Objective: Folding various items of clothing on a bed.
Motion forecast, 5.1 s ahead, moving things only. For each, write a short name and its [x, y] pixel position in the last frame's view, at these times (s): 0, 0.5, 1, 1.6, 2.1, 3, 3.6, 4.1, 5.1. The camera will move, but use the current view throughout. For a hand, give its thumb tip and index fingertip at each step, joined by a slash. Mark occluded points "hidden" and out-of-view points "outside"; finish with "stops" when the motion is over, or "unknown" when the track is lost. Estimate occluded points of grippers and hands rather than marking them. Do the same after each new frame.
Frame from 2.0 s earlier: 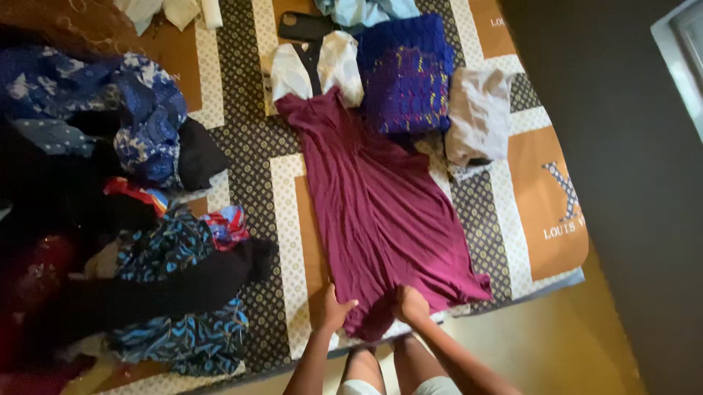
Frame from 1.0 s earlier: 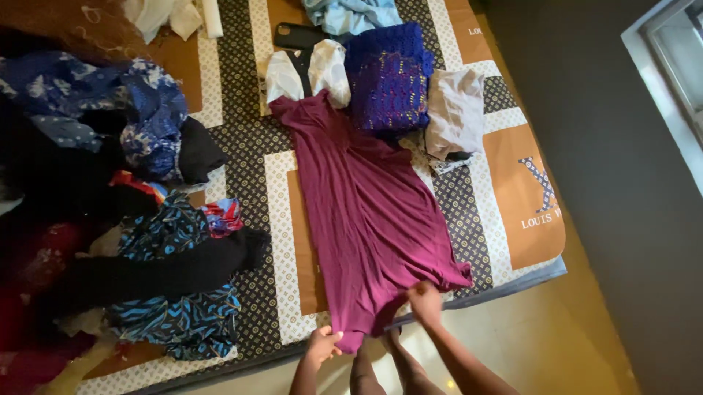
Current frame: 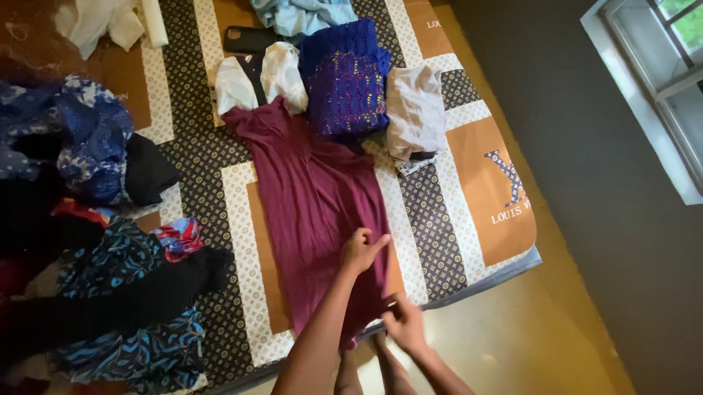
maroon dress: [321, 219] [308, 197] [333, 230] [334, 211] [339, 211] [316, 208] [306, 216] [314, 225] [317, 230]
left hand: [387, 239]/[369, 232] [371, 168]/[353, 171] [324, 132]/[326, 139] [329, 71]/[329, 85] [337, 79]/[334, 76] [293, 134]/[277, 114] [319, 296]/[299, 281] [310, 325]/[305, 333] [340, 358]/[341, 364]
right hand: [388, 313]/[388, 304] [379, 318]/[370, 301] [421, 303]/[422, 290] [438, 287]/[437, 288] [431, 291]/[431, 289] [356, 319]/[354, 295] [352, 293]/[358, 262] [384, 309]/[393, 308] [400, 319]/[403, 320]

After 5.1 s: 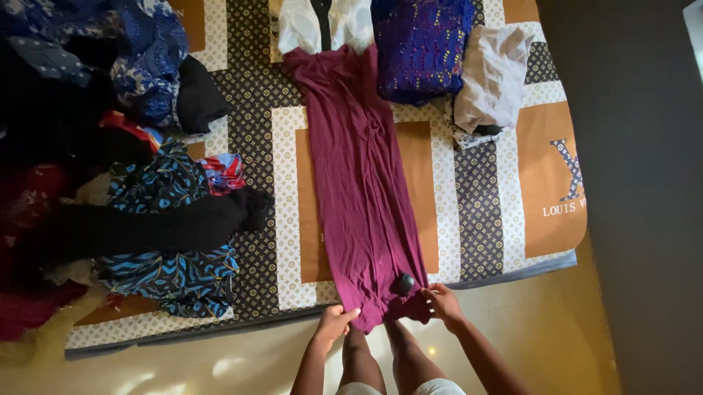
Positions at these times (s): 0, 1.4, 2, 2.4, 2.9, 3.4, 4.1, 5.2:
maroon dress: [357, 187] [348, 145] [349, 149] [349, 158] [349, 177] [352, 183] [350, 166] [355, 207]
left hand: [359, 310]/[358, 316] [325, 205]/[307, 178] [314, 195]/[302, 208] [325, 231]/[315, 233] [329, 254]/[315, 230] [313, 275]/[322, 263] [314, 203]/[313, 206] [328, 252]/[326, 255]
right hand: [423, 287]/[425, 289] [407, 198]/[416, 174] [418, 187]/[425, 190] [399, 225]/[400, 231] [404, 246]/[421, 224] [411, 262]/[406, 249] [415, 192]/[411, 188] [401, 248]/[397, 248]

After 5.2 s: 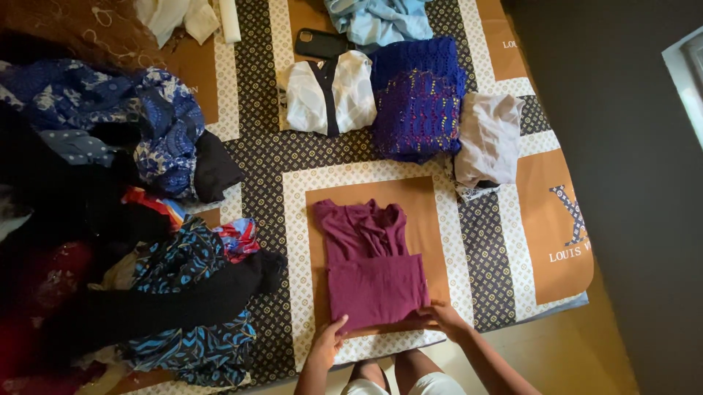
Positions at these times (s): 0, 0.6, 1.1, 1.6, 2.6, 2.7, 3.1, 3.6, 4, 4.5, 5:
maroon dress: [370, 267] [371, 279] [369, 243] [367, 246] [356, 271] [361, 265] [381, 270] [384, 253] [375, 240] [373, 245] [370, 246]
left hand: [347, 317]/[345, 318] [333, 305]/[335, 308] [329, 234]/[304, 227] [328, 255]/[315, 249] [333, 244]/[351, 239] [334, 246]/[346, 236] [350, 316]/[362, 288] [380, 281]/[376, 263] [355, 241]/[350, 239] [337, 245]/[337, 258] [364, 244]/[346, 247]
right hand: [420, 306]/[416, 305] [434, 293]/[441, 276] [419, 225]/[434, 216] [386, 247]/[383, 245] [395, 314]/[381, 303] [400, 306]/[376, 295] [413, 312]/[396, 297] [405, 251]/[403, 241] [397, 228]/[405, 217] [395, 225]/[411, 204] [369, 248]/[381, 214]

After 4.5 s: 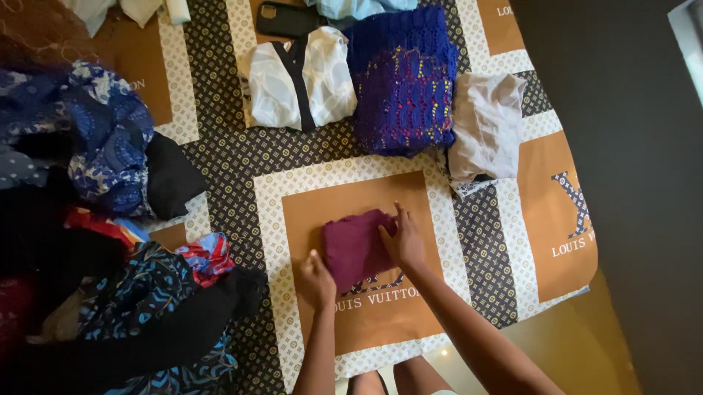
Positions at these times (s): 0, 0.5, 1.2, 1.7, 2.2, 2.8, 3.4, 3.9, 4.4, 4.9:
maroon dress: [358, 248] [354, 250] [376, 335] [517, 176] [502, 124] [503, 117] [500, 143] stops
tan t-shirt: [73, 304] [73, 304] [73, 304] [73, 304] [73, 304] [73, 304] [73, 304] [83, 373] outside outside
left hand: [318, 251]/[320, 263] [348, 247]/[330, 250] [345, 289]/[364, 297] unknown
right hand: [380, 228]/[396, 203] [354, 252]/[365, 215] [391, 317]/[373, 312] [534, 154]/[509, 156] [501, 127]/[549, 108] [461, 135]/[474, 96] [408, 263]/[403, 250] [417, 277]/[403, 269] [422, 272]/[412, 262] [404, 298]/[389, 283]

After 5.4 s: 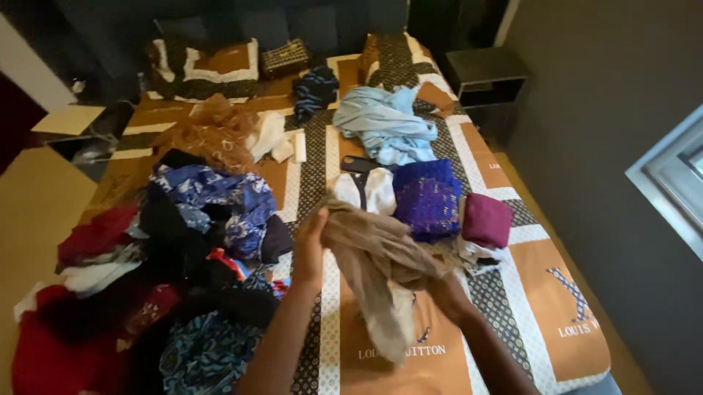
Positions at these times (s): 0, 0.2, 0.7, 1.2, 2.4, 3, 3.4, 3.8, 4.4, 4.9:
tan t-shirt: [376, 263] [401, 273] [400, 257] [420, 280] [373, 298] [380, 307] [378, 314] [378, 301] [364, 224] [393, 199]
left hand: [318, 211]/[339, 211] [301, 223]/[313, 224] [269, 211]/[282, 214] [328, 305]/[313, 284] [330, 388]/[331, 376] outside outside [302, 394]/[310, 387] [260, 195]/[259, 196] [203, 202]/[217, 201]
right hand: [419, 261]/[404, 255] [492, 244]/[471, 247] [540, 207]/[531, 201] [506, 206]/[497, 211] [479, 329]/[475, 331] [513, 333]/[500, 329] [515, 345]/[509, 340] [514, 355]/[509, 349] [509, 157]/[517, 169] [604, 184]/[612, 172]

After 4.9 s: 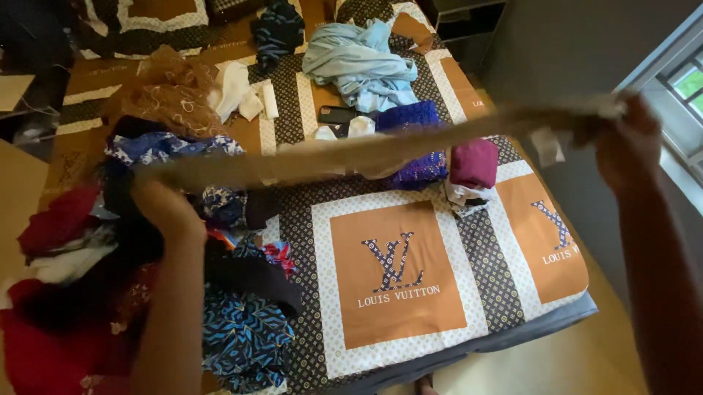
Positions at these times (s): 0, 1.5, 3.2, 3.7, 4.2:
tan t-shirt: [368, 150] [366, 254] [375, 264] [371, 238] [370, 241]
left hand: [154, 167]/[171, 165] [295, 378]/[302, 370] [314, 373]/[311, 374] unknown
right hand: [590, 119]/[599, 106] [471, 340]/[464, 329] [317, 253]/[315, 243] [273, 196]/[275, 190] [295, 180]/[293, 178]

